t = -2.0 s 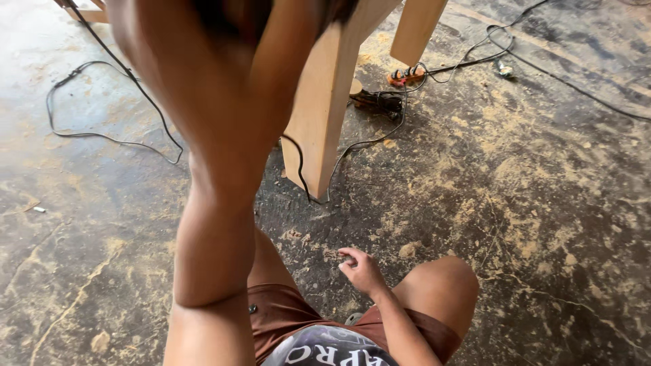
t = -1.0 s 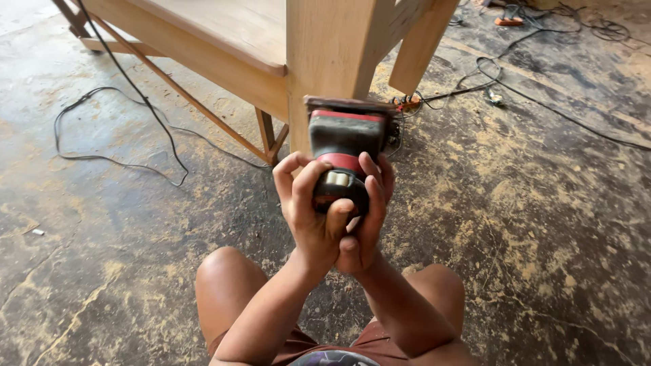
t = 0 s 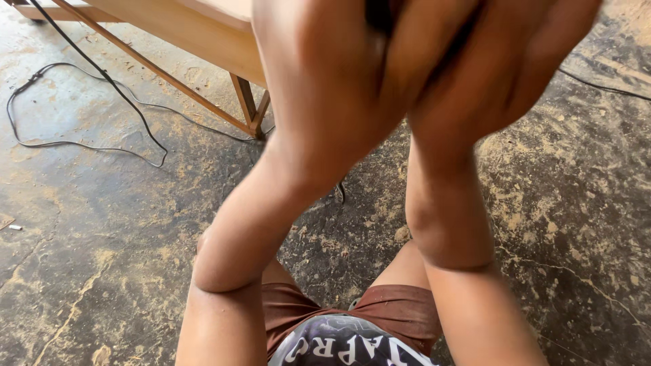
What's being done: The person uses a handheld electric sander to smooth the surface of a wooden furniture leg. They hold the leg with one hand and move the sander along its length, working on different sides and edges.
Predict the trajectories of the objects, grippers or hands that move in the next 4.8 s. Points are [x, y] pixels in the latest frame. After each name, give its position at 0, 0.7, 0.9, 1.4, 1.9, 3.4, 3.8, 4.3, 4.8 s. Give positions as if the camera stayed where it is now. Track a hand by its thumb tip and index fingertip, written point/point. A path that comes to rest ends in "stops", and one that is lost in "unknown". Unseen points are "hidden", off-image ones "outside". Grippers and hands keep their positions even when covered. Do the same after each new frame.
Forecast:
red and black electric palm sander: [384, 12] [337, 176] [330, 194] [331, 190] [335, 80] [328, 208] [335, 186] [393, 82] [372, 153]
right hand: [578, 46]/outside [353, 227]/[355, 196] [342, 233]/[345, 211] [337, 232]/[338, 209] [335, 159]/[345, 104] [337, 239]/[341, 218] [325, 238]/[361, 194] [402, 122]/[446, 81] unknown

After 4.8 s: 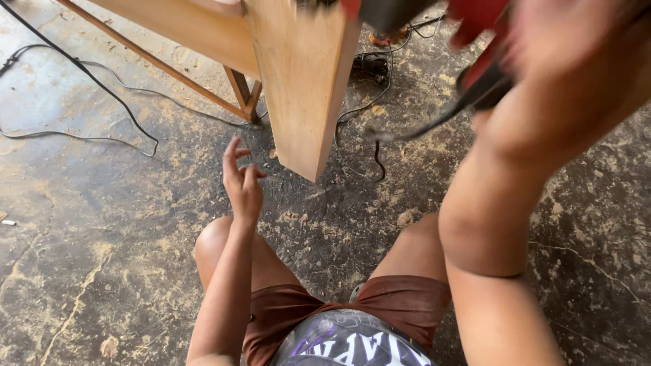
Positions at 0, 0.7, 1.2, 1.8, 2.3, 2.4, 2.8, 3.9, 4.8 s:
red and black electric palm sander: [373, 148] [358, 199] [294, 212] [286, 177] [292, 153] [301, 145] [286, 122] [320, 160] [607, 73]
left hand: [250, 155]/[237, 120] [327, 247]/[319, 220] [314, 252]/[277, 221] [300, 222]/[261, 185] [309, 179]/[260, 159] [316, 178]/[264, 152] [299, 160]/[243, 127] [325, 197]/[283, 169] unknown

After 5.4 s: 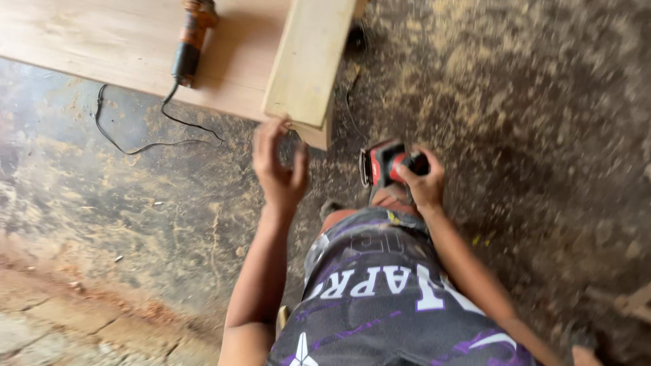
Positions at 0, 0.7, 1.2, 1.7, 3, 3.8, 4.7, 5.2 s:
red and black electric palm sander: [389, 166] [370, 122] [353, 114] [360, 85] hidden [388, 73] [467, 26] [464, 20]
left hand: [303, 137]/[292, 115] [299, 104]/[261, 103] [298, 104]/[265, 102] [293, 107]/[259, 105] [310, 116]/[277, 98] [328, 92]/[303, 75] [444, 33]/[468, 36] [473, 36]/[476, 41]
right hand: [398, 164]/[411, 145] [373, 114]/[366, 102] [357, 109]/[345, 93] [371, 73]/[361, 85] unknown

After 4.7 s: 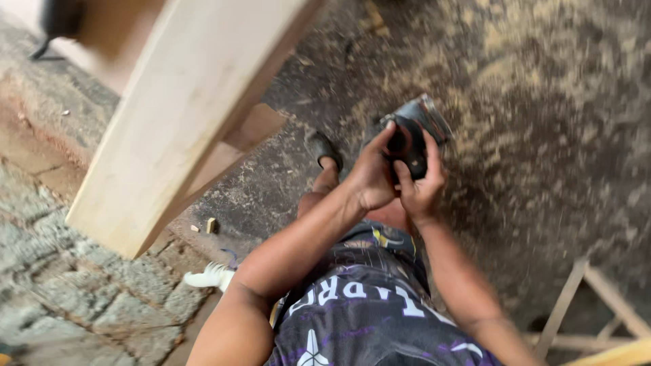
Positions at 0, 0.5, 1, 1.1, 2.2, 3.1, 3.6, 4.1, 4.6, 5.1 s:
red and black electric palm sander: [412, 132] [422, 116] [409, 115] [382, 126] hidden [215, 171] [222, 156] [225, 144] [220, 141] [226, 136]
left hand: [386, 124]/[416, 136] [418, 143]/[423, 145] [403, 179]/[401, 145] [337, 202]/[339, 174] [123, 225]/[76, 190] [120, 230]/[83, 190] [120, 222]/[82, 186] [119, 220]/[78, 183] [115, 221]/[73, 180] [121, 218]/[84, 178]
right hand: [397, 158]/[426, 130] [419, 157]/[449, 126] [412, 137]/[435, 115] [391, 143]/[405, 118] unknown

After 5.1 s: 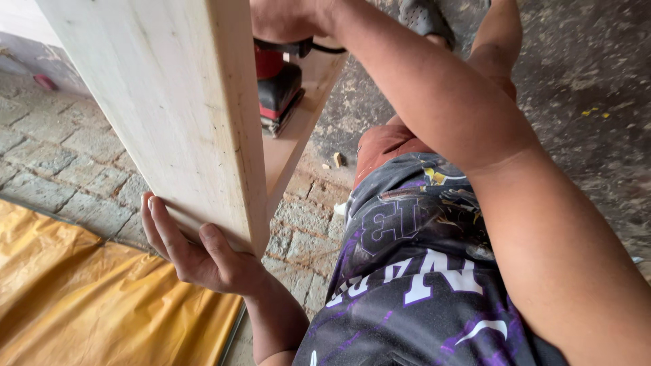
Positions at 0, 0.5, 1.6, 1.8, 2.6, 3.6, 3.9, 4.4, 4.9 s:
red and black electric palm sander: [275, 79] [276, 70] [284, 80] [283, 107] [283, 78] [255, 119] [257, 89] [297, 75] [294, 81]
left hand: [203, 228]/[156, 202] [201, 222]/[156, 196] [201, 212]/[154, 186] [208, 209]/[166, 185] [196, 210]/[153, 187] [189, 216]/[145, 190] [188, 220]/[143, 192] [205, 211]/[159, 195] [248, 165]/[236, 228]
right hand: [216, 18]/[226, 24] [203, 28]/[213, 34] [251, 17]/[259, 23] [243, 35]/[247, 41] [244, 38]/[243, 30] [187, 66]/[188, 56] [208, 61]/[199, 38] [263, 52]/[251, 20] [279, 44]/[263, 40]

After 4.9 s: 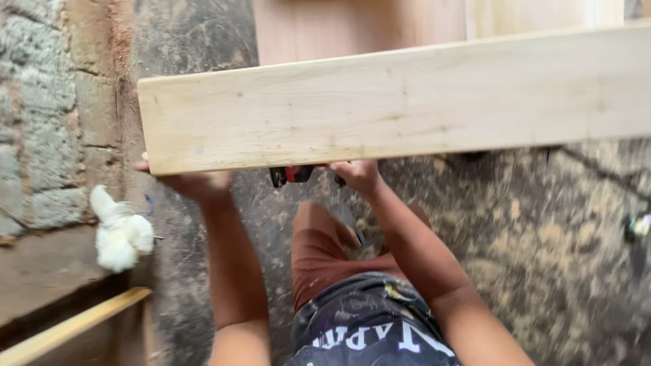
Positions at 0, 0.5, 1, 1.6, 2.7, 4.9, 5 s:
red and black electric palm sander: [303, 173] [311, 117] [292, 62] [292, 42] [297, 54] [374, 163] [357, 170]
left hand: [223, 153]/[144, 162] [208, 99]/[211, 63] [184, 92]/[182, 28] [190, 96]/[170, 34] [189, 88]/[180, 34] unknown
right hand: [328, 160]/[324, 144] [335, 132]/[340, 91] [321, 63]/[327, 19] [321, 37]/[337, 6] [326, 46]/[347, 5] [386, 182]/[402, 148] [374, 183]/[385, 152]

